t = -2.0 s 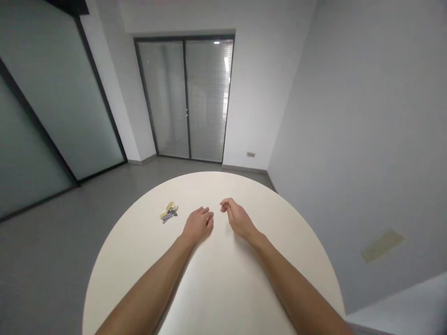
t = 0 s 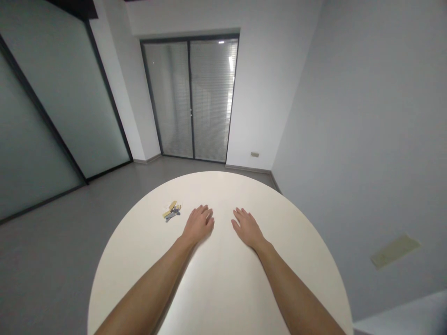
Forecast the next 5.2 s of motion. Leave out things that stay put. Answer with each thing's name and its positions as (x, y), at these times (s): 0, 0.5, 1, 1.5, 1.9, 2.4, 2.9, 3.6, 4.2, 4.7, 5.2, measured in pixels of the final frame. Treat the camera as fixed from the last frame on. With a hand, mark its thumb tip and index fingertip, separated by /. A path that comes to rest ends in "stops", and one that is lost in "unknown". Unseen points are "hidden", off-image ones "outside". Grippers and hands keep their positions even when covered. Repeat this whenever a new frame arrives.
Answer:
small cream toy brick piece: hidden hidden hidden (217, 216) (223, 221) stops
left hand: (211, 218)/(213, 211) (194, 214)/(184, 206) (195, 213)/(189, 204) (212, 218)/(218, 215) (218, 222)/(222, 220) stops
right hand: (233, 221)/(233, 211) (234, 221)/(233, 212) (233, 221)/(233, 212) (231, 221)/(226, 218) (228, 225)/(224, 221) stops

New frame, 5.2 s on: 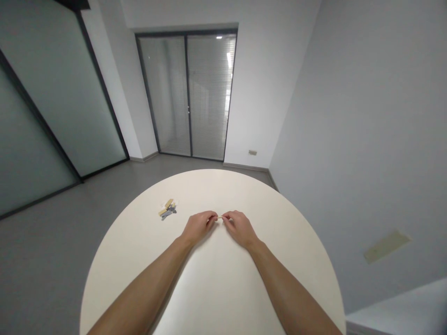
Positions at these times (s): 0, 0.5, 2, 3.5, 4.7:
small cream toy brick piece: (220, 220) (219, 218) (218, 218) (231, 214) (234, 214)
right hand: (224, 218)/(222, 219) (224, 220)/(221, 218) (223, 220)/(220, 218) (236, 215)/(234, 214) (236, 215)/(234, 214)

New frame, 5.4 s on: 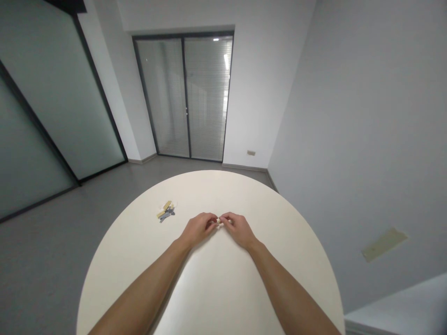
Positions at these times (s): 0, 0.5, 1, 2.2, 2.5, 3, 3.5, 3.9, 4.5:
small cream toy brick piece: (219, 221) (217, 220) (222, 218) hidden hidden hidden hidden (245, 202) (245, 202)
left hand: (216, 224)/(217, 222) (216, 222)/(218, 222) (213, 223)/(216, 221) (215, 224)/(218, 226) (215, 224)/(218, 226) (215, 224)/(218, 226) (214, 224)/(218, 226) (191, 213)/(190, 205) (194, 214)/(192, 206)
right hand: (222, 218)/(218, 220) (221, 221)/(218, 220) (223, 219)/(221, 218) (239, 215)/(241, 206) (238, 215)/(243, 204) (239, 212)/(245, 202) (239, 212)/(246, 201) (236, 216)/(236, 208) (235, 216)/(234, 210)

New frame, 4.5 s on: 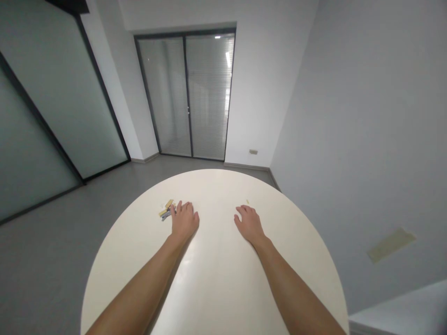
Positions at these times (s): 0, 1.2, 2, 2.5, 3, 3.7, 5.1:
left hand: (195, 213)/(194, 206) (214, 224)/(218, 222) stops
right hand: (237, 216)/(236, 209) (222, 225)/(221, 224) (224, 221)/(221, 221) (225, 222)/(221, 220) stops

